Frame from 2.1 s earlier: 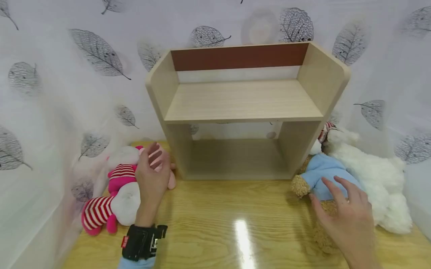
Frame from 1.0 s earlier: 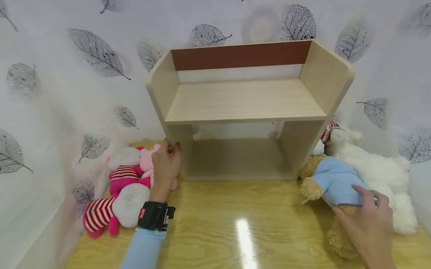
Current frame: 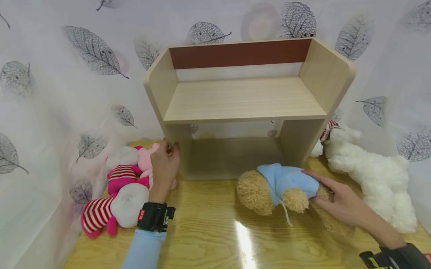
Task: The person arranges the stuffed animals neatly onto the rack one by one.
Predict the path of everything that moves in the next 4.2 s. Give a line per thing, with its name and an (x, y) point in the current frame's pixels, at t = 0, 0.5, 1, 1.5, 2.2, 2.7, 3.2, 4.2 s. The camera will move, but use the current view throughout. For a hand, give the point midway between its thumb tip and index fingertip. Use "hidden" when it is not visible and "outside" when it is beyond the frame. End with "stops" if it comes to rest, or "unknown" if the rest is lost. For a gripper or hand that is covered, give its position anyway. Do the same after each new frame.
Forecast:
brown teddy bear in blue hoodie: (291, 188) (285, 176) (281, 171) (276, 180) (264, 192) (263, 190) (251, 186) (221, 152)
right hand: (310, 185) (299, 176) (285, 176) (271, 182) (262, 190) (260, 190) (255, 183) (221, 147)

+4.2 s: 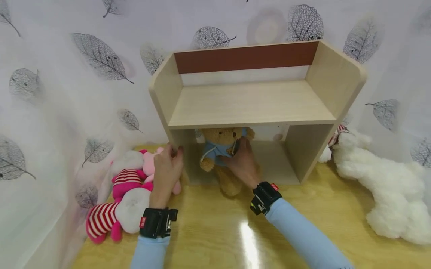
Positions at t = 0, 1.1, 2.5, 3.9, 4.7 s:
brown teddy bear in blue hoodie: (226, 157) (211, 152) (211, 150) stops
right hand: (226, 151) (208, 148) (206, 164) (208, 168) (213, 167)

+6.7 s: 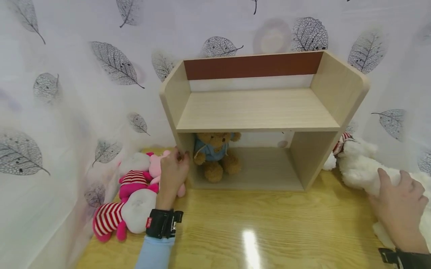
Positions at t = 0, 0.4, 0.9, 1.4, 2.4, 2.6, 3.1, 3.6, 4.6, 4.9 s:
fluffy white teddy bear: (394, 190) (395, 192) hidden hidden (374, 194) (374, 195) (369, 193) (350, 194) (304, 196) (290, 185)
right hand: (378, 184) (391, 188) unknown

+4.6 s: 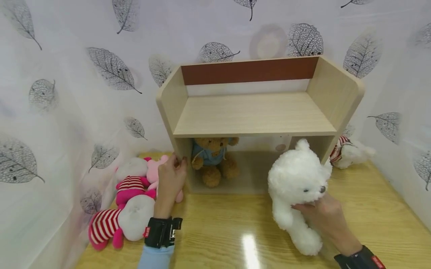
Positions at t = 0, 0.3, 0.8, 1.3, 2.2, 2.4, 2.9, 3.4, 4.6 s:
fluffy white teddy bear: (302, 200) (287, 189) (274, 176) (264, 167) (252, 162) (250, 161) (247, 163) (246, 162) (246, 159)
right hand: (300, 201) (284, 189) (272, 172) (264, 160) (250, 150) (248, 152) (248, 152) (245, 177) (241, 166)

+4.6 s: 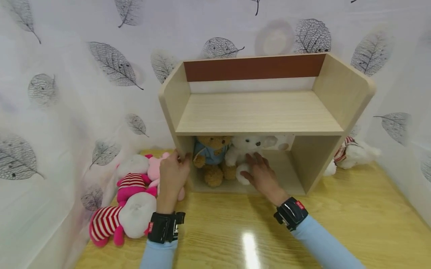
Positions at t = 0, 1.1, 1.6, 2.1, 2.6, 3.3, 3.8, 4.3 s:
white teddy bear in striped sweater: (345, 151) (345, 151) (345, 151) (345, 151) (345, 151) (348, 151) (352, 152) (366, 161)
right hand: (244, 165) (267, 184) (295, 186) (350, 173) (362, 160) (353, 155) (368, 157) (390, 160)

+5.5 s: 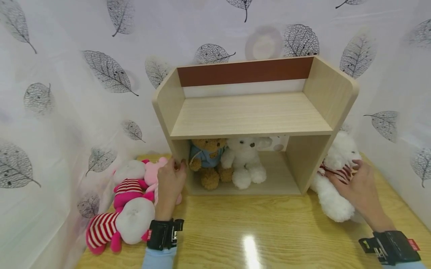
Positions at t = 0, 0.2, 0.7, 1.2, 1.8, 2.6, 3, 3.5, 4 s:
white teddy bear in striped sweater: (339, 175) (337, 177) (335, 177) (348, 179) (341, 177) (344, 176) (344, 176) (348, 176) (356, 179)
right hand: (342, 169) (340, 173) (327, 177) (348, 179) (336, 173) (342, 173) (342, 173) (346, 174) (354, 177)

